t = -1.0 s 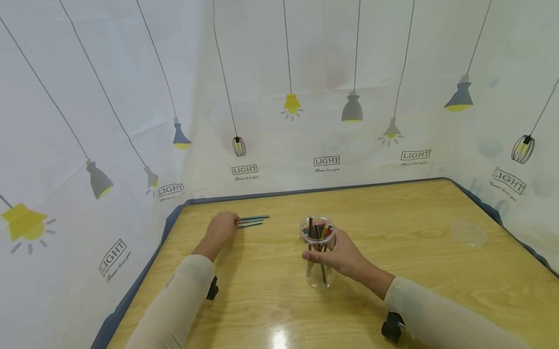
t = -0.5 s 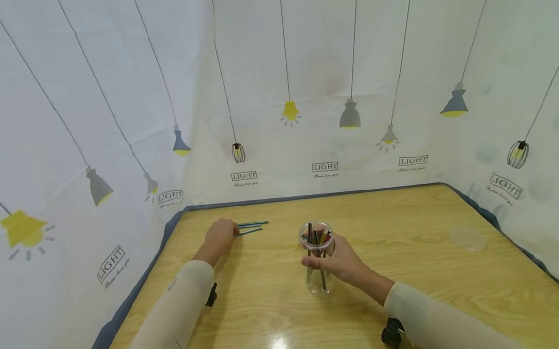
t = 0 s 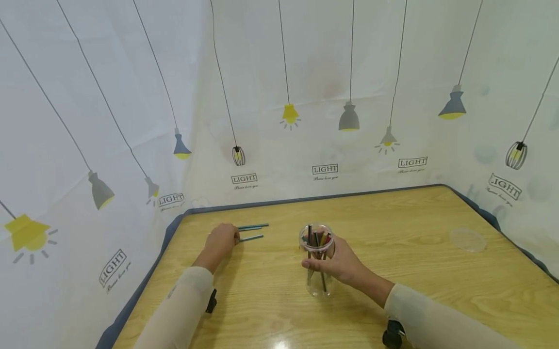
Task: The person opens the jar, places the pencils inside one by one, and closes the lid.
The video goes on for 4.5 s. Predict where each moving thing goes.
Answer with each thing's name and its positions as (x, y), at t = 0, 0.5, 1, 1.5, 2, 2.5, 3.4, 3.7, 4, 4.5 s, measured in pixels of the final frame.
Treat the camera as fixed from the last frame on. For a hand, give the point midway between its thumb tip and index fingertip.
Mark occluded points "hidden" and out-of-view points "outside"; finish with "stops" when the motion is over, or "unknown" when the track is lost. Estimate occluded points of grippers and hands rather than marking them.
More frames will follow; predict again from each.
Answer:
green pencil: (242, 239) (245, 229) (257, 207) (270, 190) (280, 182) (284, 177) (297, 180) (301, 183) (303, 185) (305, 187)
left hand: (241, 238) (244, 229) (257, 209) (270, 192) (281, 186) (285, 182) (297, 185) (301, 188) stops

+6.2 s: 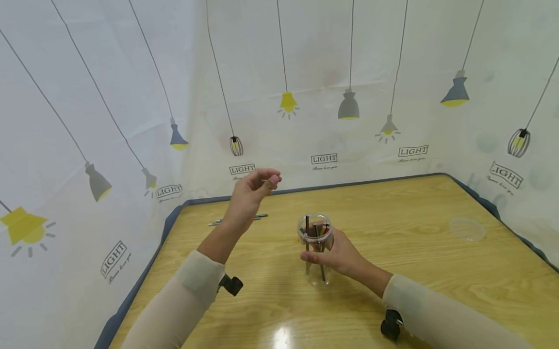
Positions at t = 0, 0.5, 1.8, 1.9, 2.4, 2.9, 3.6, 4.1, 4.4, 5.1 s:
teal pencil: (218, 224) (218, 224) (218, 224) (218, 224) (234, 227) (216, 237) (215, 238) (225, 241) (224, 242) (216, 221)
left hand: (280, 178) (270, 181) (246, 219) (245, 219) (247, 225) (247, 226) (247, 225) (248, 226) (248, 226) (256, 197)
right hand: (302, 238) (302, 238) (302, 238) (301, 238) (301, 238) (301, 238) (296, 228) stops

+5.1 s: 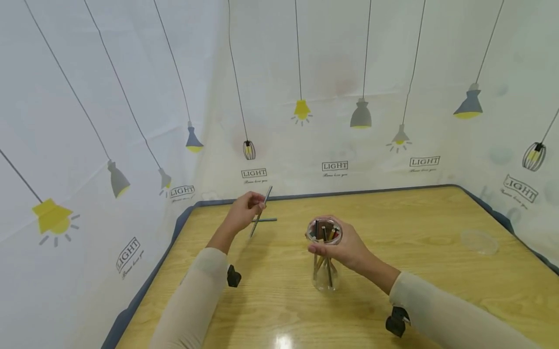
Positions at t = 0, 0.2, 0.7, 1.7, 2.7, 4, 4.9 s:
teal pencil: (261, 211) (268, 201) (280, 184) (308, 179) (316, 191) (320, 218) hidden
left hand: (267, 200) (272, 189) (282, 173) (308, 170) (316, 182) (316, 180) (298, 167)

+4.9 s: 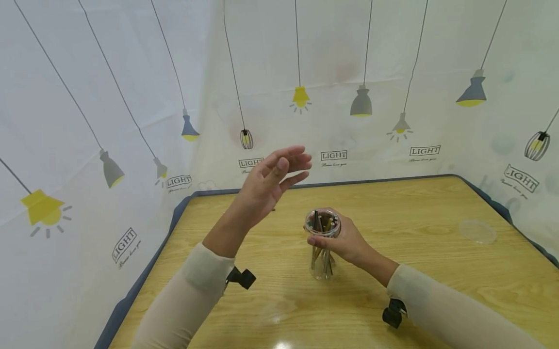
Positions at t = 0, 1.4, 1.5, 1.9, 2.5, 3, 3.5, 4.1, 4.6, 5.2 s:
dark green pencil: (273, 209) (273, 209) (273, 209) (273, 209) (261, 205) (265, 209) (268, 206) (274, 173) (292, 149) (316, 149)
left hand: (296, 158) (272, 187) (271, 187) (266, 195) (259, 208) (258, 208) (258, 199) (261, 168) (274, 145) (299, 144)

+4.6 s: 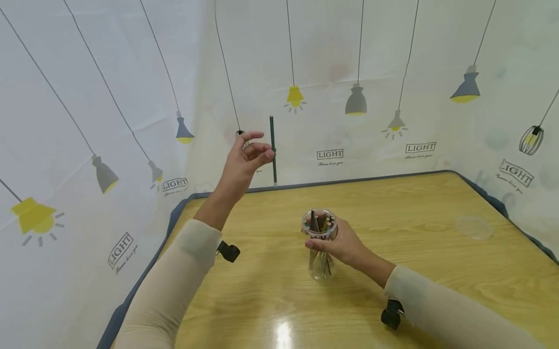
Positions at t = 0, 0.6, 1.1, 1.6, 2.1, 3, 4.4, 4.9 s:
dark green pencil: (273, 150) (300, 150) (313, 164) (314, 168) (313, 175) hidden hidden hidden
left hand: (269, 146) (292, 144) (303, 158) (305, 160) (306, 165) (283, 147) (276, 161) (279, 182)
right hand: (305, 228) (305, 227) (306, 228) (306, 228) (306, 229) (306, 229) (323, 195) (339, 182)

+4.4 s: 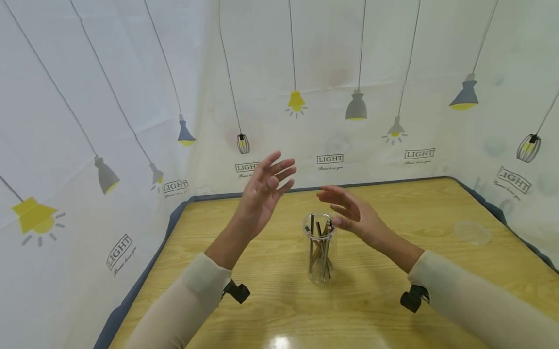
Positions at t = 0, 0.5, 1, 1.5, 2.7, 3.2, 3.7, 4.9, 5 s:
clear plastic jar lid: (473, 233) (473, 233) (473, 233) (473, 233) (467, 230) (469, 232) (421, 200) (314, 224) (315, 223)
left hand: (278, 165) (280, 185) (306, 219) (322, 222) (328, 226) stops
right hand: (324, 199) (340, 186) (358, 188) (375, 194) (448, 217) (453, 222) (404, 198) (310, 221) (310, 221)

